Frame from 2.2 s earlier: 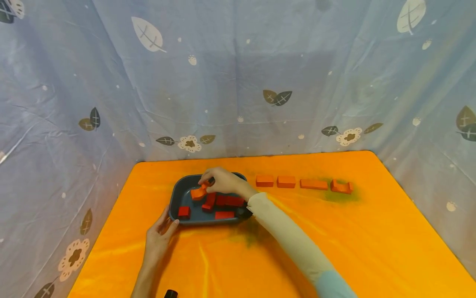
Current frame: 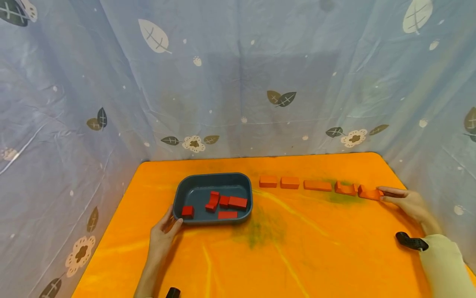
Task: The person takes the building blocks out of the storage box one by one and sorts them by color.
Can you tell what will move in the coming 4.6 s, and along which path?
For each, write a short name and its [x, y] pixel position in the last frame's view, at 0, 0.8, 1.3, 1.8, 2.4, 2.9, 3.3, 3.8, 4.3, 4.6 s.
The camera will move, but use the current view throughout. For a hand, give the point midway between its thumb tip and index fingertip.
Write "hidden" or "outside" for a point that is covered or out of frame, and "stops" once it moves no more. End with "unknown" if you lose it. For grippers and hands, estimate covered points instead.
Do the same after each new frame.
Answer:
thick red rectangular block: [238, 203] [238, 203] [238, 203] [238, 203] [233, 201] [233, 195] [263, 177] [268, 199] stops

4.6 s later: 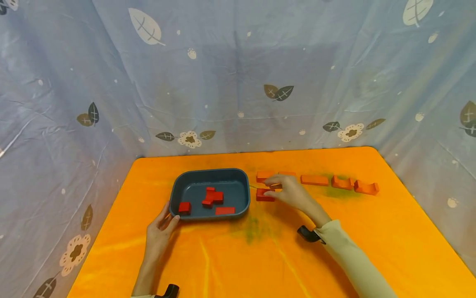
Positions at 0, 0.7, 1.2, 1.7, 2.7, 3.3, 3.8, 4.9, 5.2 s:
flat red rectangular block: [225, 211] [225, 211] [224, 211] [225, 206] [279, 186] [292, 195] stops
right hand: [264, 191] [226, 204] [229, 210] [228, 205] [287, 186] [299, 198] [295, 192] [223, 200] [221, 203]

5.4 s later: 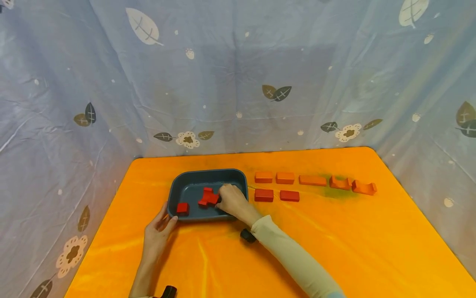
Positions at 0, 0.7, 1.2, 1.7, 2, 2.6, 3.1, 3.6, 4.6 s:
red cube block: [213, 199] [210, 199] [217, 195] [236, 190] [263, 187] [306, 190] [312, 198] stops
right hand: [218, 204] [212, 208] [217, 199] [238, 191] [266, 187] [310, 189] [316, 197] [310, 185] [221, 187]

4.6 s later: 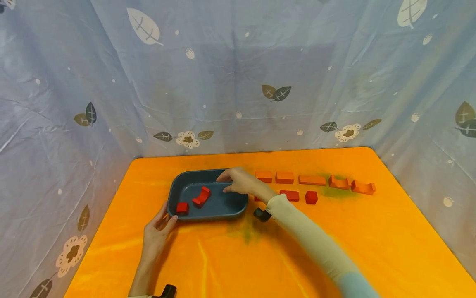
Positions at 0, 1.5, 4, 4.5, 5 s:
red arch block: [202, 197] [201, 197] [331, 198] stops
right hand: [221, 187] [206, 192] [339, 198] unknown

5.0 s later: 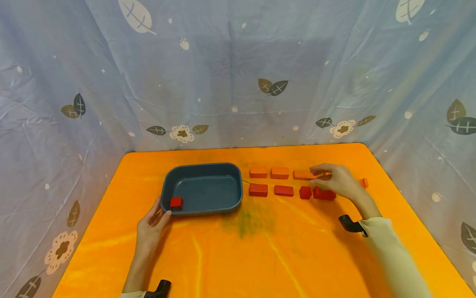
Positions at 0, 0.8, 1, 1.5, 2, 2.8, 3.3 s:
red cube block: [176, 203] [176, 203] [176, 203] [176, 203] [177, 202] [212, 186] hidden
right hand: [303, 176] [224, 182] [205, 189] [184, 199] [179, 205] [213, 186] unknown

